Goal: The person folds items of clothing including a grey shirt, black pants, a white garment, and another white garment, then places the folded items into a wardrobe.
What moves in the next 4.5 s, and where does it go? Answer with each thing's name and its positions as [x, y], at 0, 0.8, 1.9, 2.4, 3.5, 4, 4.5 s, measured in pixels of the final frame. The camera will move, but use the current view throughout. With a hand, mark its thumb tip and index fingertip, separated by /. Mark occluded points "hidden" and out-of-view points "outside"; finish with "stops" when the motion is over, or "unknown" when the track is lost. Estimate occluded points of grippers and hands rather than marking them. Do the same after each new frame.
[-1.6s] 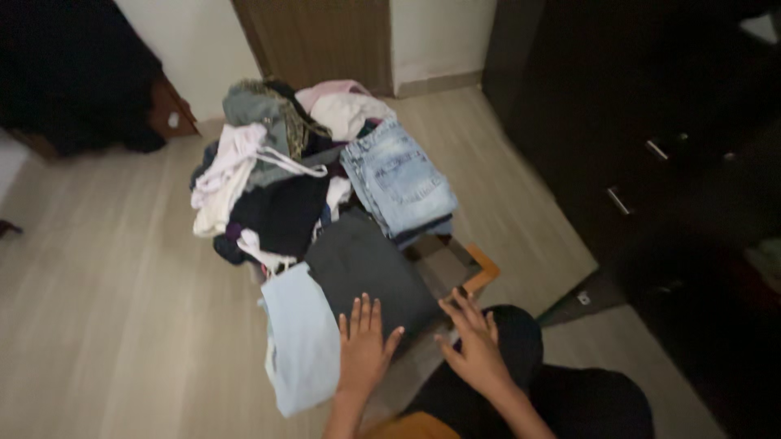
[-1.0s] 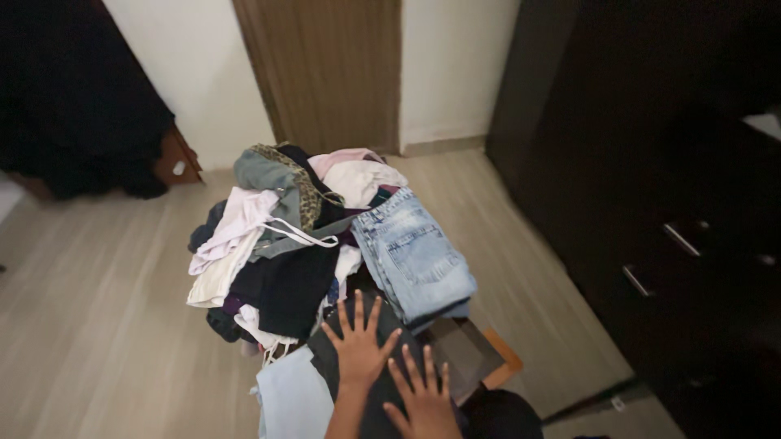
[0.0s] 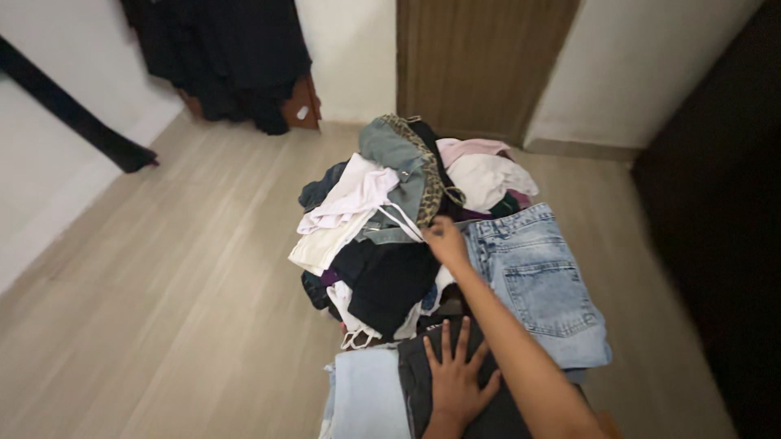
grey denim top with leopard trim: [408, 180] [425, 185] [528, 363] [516, 352] [506, 405] [512, 407] [532, 413]
left hand: [498, 375]/[488, 337] [492, 381]/[483, 338] [531, 373]/[554, 352] [527, 381]/[541, 369] outside [472, 431]/[475, 390] [436, 414]/[446, 391]
right hand: [422, 229]/[436, 219] [487, 173]/[493, 161] outside outside/[587, 431] outside outside outside

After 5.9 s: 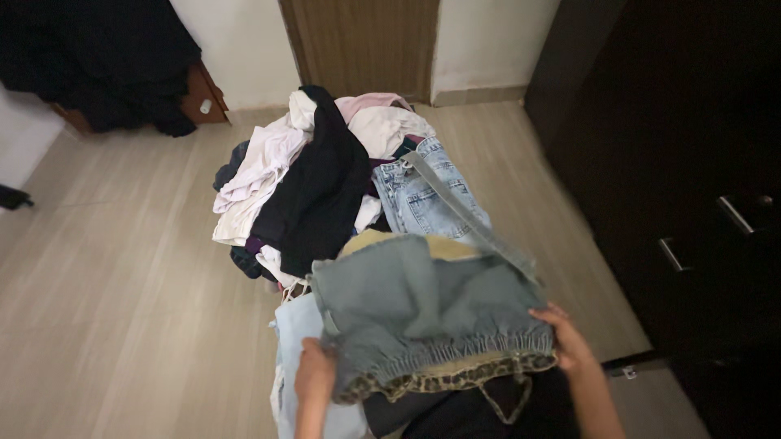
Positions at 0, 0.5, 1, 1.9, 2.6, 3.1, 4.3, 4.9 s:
grey denim top with leopard trim: [430, 317] [426, 314] [433, 315] [381, 313] [374, 321] [370, 316] [385, 234] [401, 309]
left hand: [329, 340]/[315, 341] [438, 249]/[425, 243] [467, 223]/[468, 207] [320, 309]/[319, 306] [355, 295]/[337, 266] [299, 289]/[293, 296] [350, 289]/[337, 273] [361, 299]/[344, 295]
right hand: [534, 314]/[535, 304] [522, 311]/[518, 289] [535, 314]/[532, 295] [334, 362]/[332, 317] [412, 329]/[413, 315] [415, 326]/[415, 314] [461, 278]/[455, 269] [449, 295]/[455, 296]

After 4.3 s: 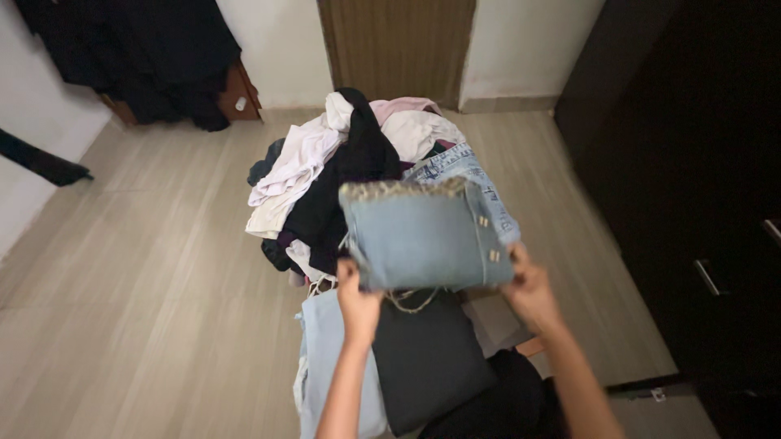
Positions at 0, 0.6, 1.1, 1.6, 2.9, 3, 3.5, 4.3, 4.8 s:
grey denim top with leopard trim: [423, 237] [433, 312] [440, 312] [448, 305] [452, 327] [458, 328] [456, 337] [455, 333] [458, 342]
left hand: [385, 288]/[374, 271] [396, 298]/[378, 293] [404, 286]/[387, 288] [397, 289]/[398, 289] [387, 291]/[378, 314] [390, 263]/[347, 273] [421, 235]/[415, 230] [437, 225]/[437, 224] [437, 238]/[432, 237]
right hand: [497, 287]/[492, 277] [482, 303]/[487, 304] [481, 310]/[486, 315] [490, 311]/[502, 287] [497, 343]/[519, 307] [499, 344]/[516, 307] [498, 353]/[522, 315] [501, 348]/[514, 311] [496, 365]/[510, 325]

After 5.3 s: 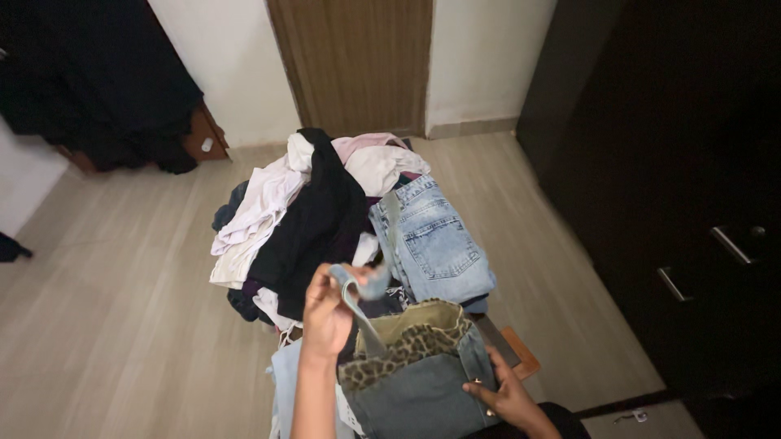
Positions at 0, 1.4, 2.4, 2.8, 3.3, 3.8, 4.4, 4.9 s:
grey denim top with leopard trim: [417, 376] [421, 372] [406, 342] [404, 339] [451, 341] [514, 340] [481, 342] [488, 352]
left hand: [338, 278]/[346, 272] [398, 272]/[398, 265] [370, 294]/[379, 285] [364, 370]/[317, 364] [418, 376]/[393, 362] [486, 370]/[483, 361] [507, 379]/[467, 349] [491, 361]/[472, 333]
right hand: [467, 388]/[478, 349] [468, 394]/[475, 356] [450, 326]/[453, 289] [430, 316]/[430, 299] [500, 324]/[521, 309] [550, 332]/[577, 319] [518, 340]/[525, 316] [475, 343]/[482, 316]

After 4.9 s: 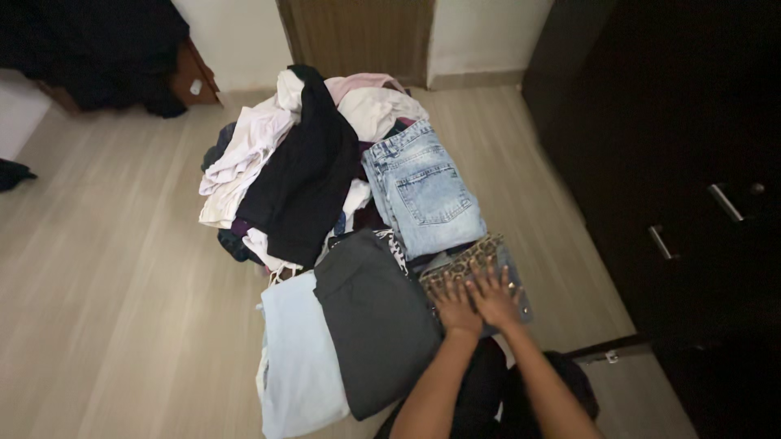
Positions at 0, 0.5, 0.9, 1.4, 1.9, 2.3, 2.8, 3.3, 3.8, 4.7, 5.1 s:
grey denim top with leopard trim: [478, 290] [459, 290] stops
black pants: [303, 174] [303, 174] [303, 174] [303, 174] [300, 178] [322, 150] [521, 213] [557, 298] [523, 287] [391, 266] [393, 253]
left hand: [479, 302]/[463, 276] [476, 307]/[461, 278] [477, 312]/[456, 280] [311, 279]/[304, 260] [326, 320]/[317, 298] [343, 310]/[333, 288] [422, 322]/[392, 283] [543, 426]/[495, 348] [396, 291]/[434, 265] [339, 377]/[328, 350] [338, 351]/[330, 343]
right hand: [465, 285]/[474, 260] [463, 286]/[473, 262] [470, 296]/[464, 279] [312, 244]/[303, 232] [305, 210]/[281, 195] [391, 154]/[379, 140] [584, 204]/[570, 188] [607, 292]/[591, 275] [623, 323]/[610, 303] [366, 301]/[365, 293] [303, 289]/[301, 281]

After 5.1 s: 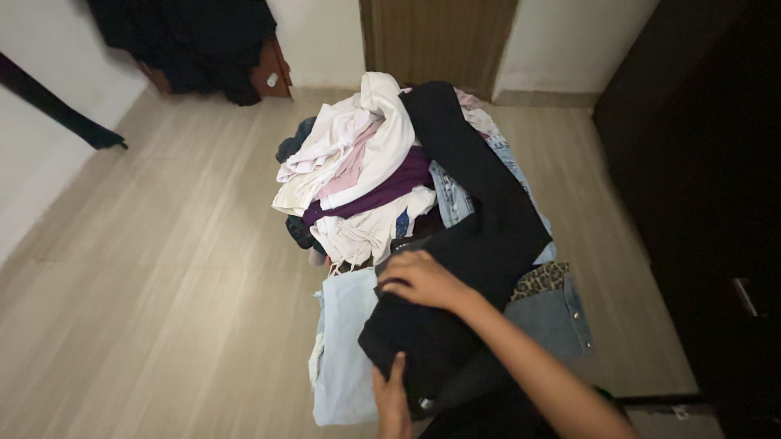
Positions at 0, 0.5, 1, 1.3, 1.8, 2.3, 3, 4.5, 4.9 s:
black pants: [470, 268] [459, 279] [462, 263] [472, 254] [465, 289] [472, 280] [468, 275] [473, 284] [467, 285]
left hand: [400, 356]/[388, 346] [396, 370]/[370, 356] [471, 297]/[449, 264] [475, 301]/[458, 272] [475, 299]/[456, 280] [464, 277]/[449, 254] [465, 280]/[451, 259] stops
right hand: [386, 291]/[383, 283] [528, 201]/[538, 200] [483, 198]/[523, 187] [511, 163]/[513, 153] [659, 259]/[649, 256] [515, 199]/[517, 200] [562, 121]/[547, 120] [607, 201]/[607, 195] [590, 235]/[592, 231]

